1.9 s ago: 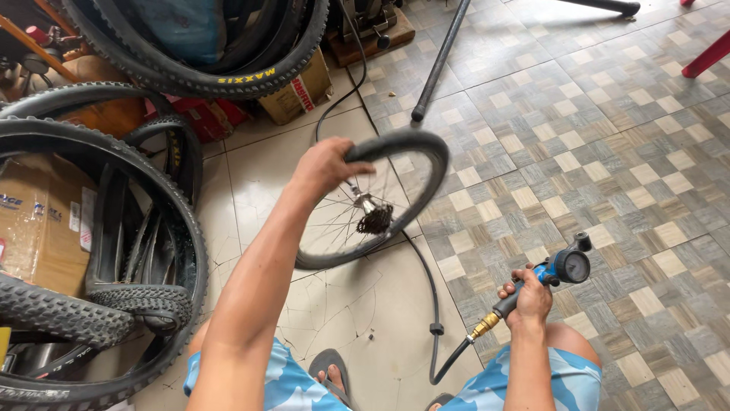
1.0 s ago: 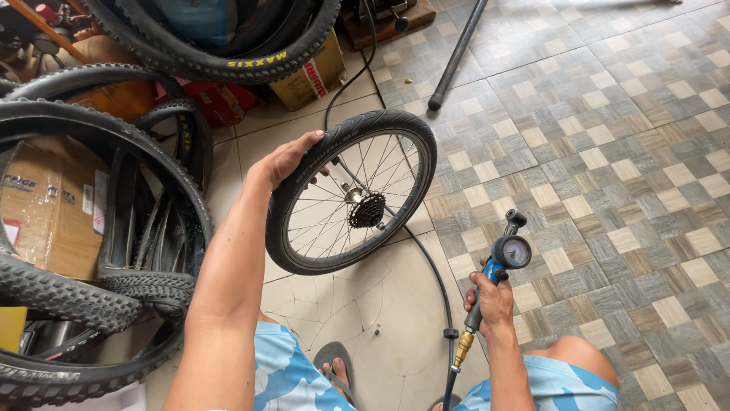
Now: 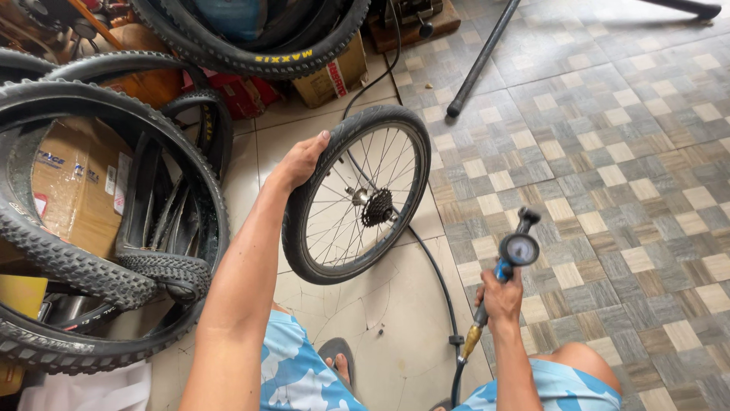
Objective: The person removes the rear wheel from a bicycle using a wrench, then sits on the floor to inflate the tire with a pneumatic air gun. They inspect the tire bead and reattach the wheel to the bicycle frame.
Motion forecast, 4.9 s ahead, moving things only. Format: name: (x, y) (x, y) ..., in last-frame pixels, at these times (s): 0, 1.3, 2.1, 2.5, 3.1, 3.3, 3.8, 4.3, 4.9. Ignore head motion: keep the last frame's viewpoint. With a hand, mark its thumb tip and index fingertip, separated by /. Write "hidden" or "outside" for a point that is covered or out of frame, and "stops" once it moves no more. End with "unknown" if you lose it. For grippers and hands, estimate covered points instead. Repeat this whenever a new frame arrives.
small bicycle wheel with black tire and sprockets: (358, 194) (354, 167) (356, 176) (356, 180) (354, 183) (354, 184) (338, 182) (348, 167) (372, 167)
blue tire inflator gun with gauge and hose: (506, 268) (456, 248) stops
tiny black valve cap: (380, 331) (390, 300) (342, 171) hidden hidden hidden hidden hidden hidden
left hand: (327, 132)/(334, 153) (332, 136)/(331, 142) (331, 148)/(328, 149) (335, 153)/(333, 151) (338, 153)/(338, 154) (336, 153)/(336, 152) (295, 142)/(303, 157) (313, 124)/(312, 132) (378, 127)/(353, 123)
right hand: (484, 270)/(496, 260) (385, 314)/(387, 306) (352, 169)/(345, 167) (352, 165)/(340, 165) (363, 155)/(338, 172) (369, 157)/(339, 172) (365, 194)/(355, 195) (338, 175)/(341, 158) (366, 143)/(375, 144)

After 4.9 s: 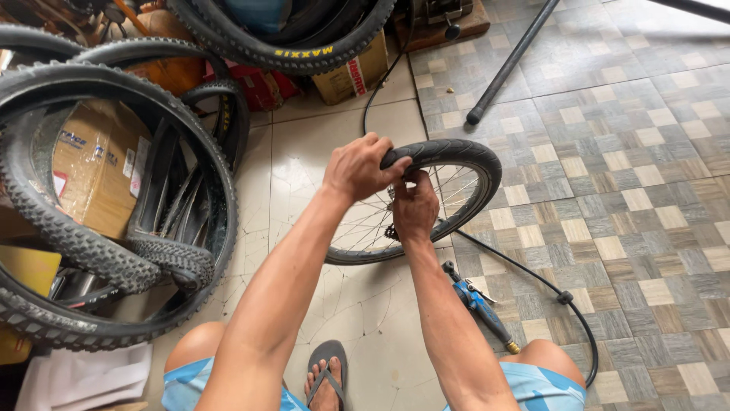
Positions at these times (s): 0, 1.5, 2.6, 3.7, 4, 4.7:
small bicycle wheel with black tire and sprockets: (399, 201) (398, 204) (521, 331) outside outside hidden
left hand: (410, 163)/(384, 154) (408, 179)/(394, 156) (384, 284)/(404, 229) outside outside outside/(617, 396)
right hand: (395, 175)/(404, 176) (477, 229)/(491, 226) outside outside outside outside

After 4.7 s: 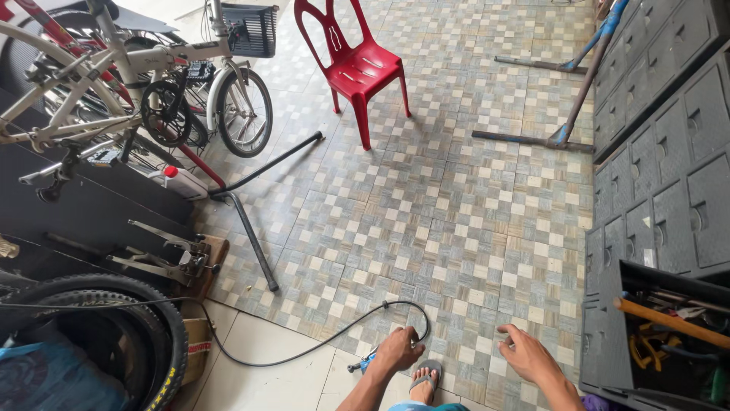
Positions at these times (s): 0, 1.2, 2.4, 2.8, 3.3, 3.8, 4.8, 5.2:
adjustable wrench with brown handle: hidden outside (620, 280) (499, 150) (399, 63) (331, 43) (280, 79) (280, 95)
bicycle front wheel with white fender: (242, 111) (242, 111) (242, 111) (242, 111) (242, 111) (242, 111) (251, 99) (243, 103)
left hand: (424, 346)/(415, 339) outside (567, 269)/(559, 264) (427, 157)/(422, 161) (363, 97)/(360, 103) (306, 82)/(304, 86) (240, 111)/(220, 116) (236, 116)/(224, 117)
right hand: (500, 344)/(502, 330) outside (609, 281)/(620, 264) (484, 150)/(489, 152) (386, 40)/(388, 59) (321, 21)/(321, 36) (275, 68)/(275, 74) (273, 83)/(274, 89)

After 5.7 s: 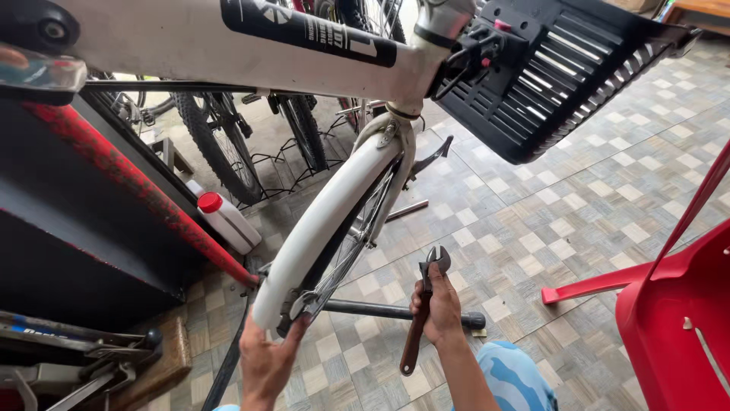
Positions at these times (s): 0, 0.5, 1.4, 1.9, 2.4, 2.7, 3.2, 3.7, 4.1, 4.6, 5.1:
adjustable wrench with brown handle: (422, 309) (396, 338) (366, 319) (365, 326) (367, 321) (363, 329) (361, 324) (373, 308) (397, 304) (405, 319) (378, 321)
bicycle front wheel with white fender: (342, 228) (347, 228) (349, 235) (344, 239) (346, 238) (345, 243) (345, 240) (357, 245) (362, 241) (353, 240) (356, 229)
left hand: (303, 317)/(276, 295) (304, 317)/(291, 305) (313, 320)/(304, 319) (312, 328)/(302, 321) (318, 330)/(311, 325) (317, 333)/(308, 325) (318, 335)/(307, 322) (359, 350)/(342, 329) (322, 334)/(333, 334) (220, 306)/(259, 275) (206, 263)/(235, 246)
right hand: (437, 269)/(426, 279) (410, 292)/(396, 303) (382, 282)/(367, 278) (385, 280)/(367, 287) (384, 277)/(366, 292) (383, 281)/(365, 287) (369, 289)/(353, 281) (365, 304)/(364, 324) (382, 314)/(381, 322) (408, 314)/(400, 309) (376, 307)/(369, 304)

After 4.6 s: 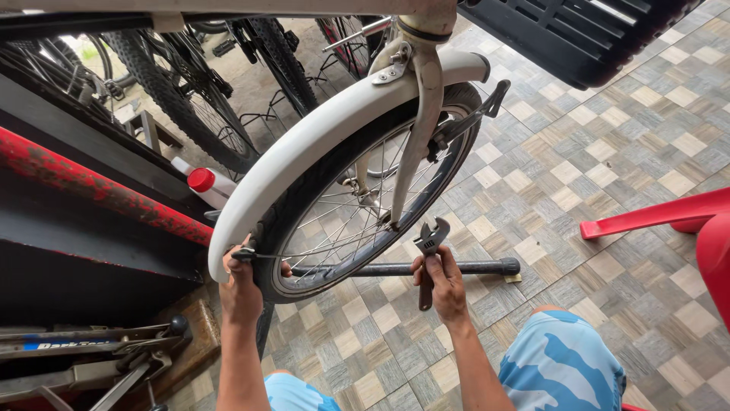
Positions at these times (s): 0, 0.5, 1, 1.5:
adjustable wrench with brown handle: (428, 265) (399, 269) (378, 258) (375, 283)
bicycle front wheel with white fender: (365, 192) (367, 181) (362, 164) (381, 184)
left hand: (230, 265)/(268, 233) (207, 223)/(238, 205) (193, 181)/(231, 173) (216, 169)/(234, 175)
right hand: (430, 260)/(422, 255) (396, 255)/(388, 253) (376, 243)/(373, 239) (366, 269)/(370, 263)

